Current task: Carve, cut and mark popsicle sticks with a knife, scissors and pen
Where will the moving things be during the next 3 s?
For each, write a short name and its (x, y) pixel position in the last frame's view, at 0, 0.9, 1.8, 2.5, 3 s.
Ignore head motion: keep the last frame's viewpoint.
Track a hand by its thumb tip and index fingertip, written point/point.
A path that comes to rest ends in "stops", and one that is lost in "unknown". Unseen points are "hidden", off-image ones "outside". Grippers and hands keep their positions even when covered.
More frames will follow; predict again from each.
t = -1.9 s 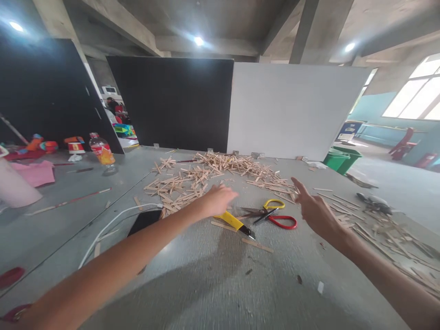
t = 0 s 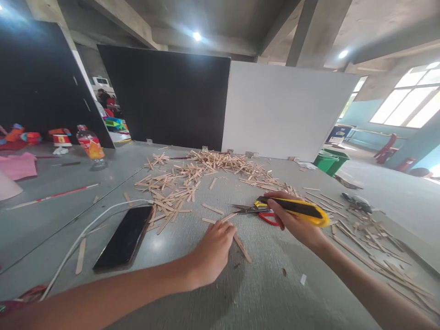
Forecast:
yellow utility knife: (296, 209) (293, 256) (292, 252) stops
wooden popsicle stick: (241, 247) (249, 247) stops
left hand: (223, 242)/(239, 236) (237, 275)/(258, 258) (240, 276)/(255, 259) (240, 276)/(258, 259) (241, 276)/(259, 258)
right hand: (269, 200)/(266, 200) (256, 242)/(258, 248) stops

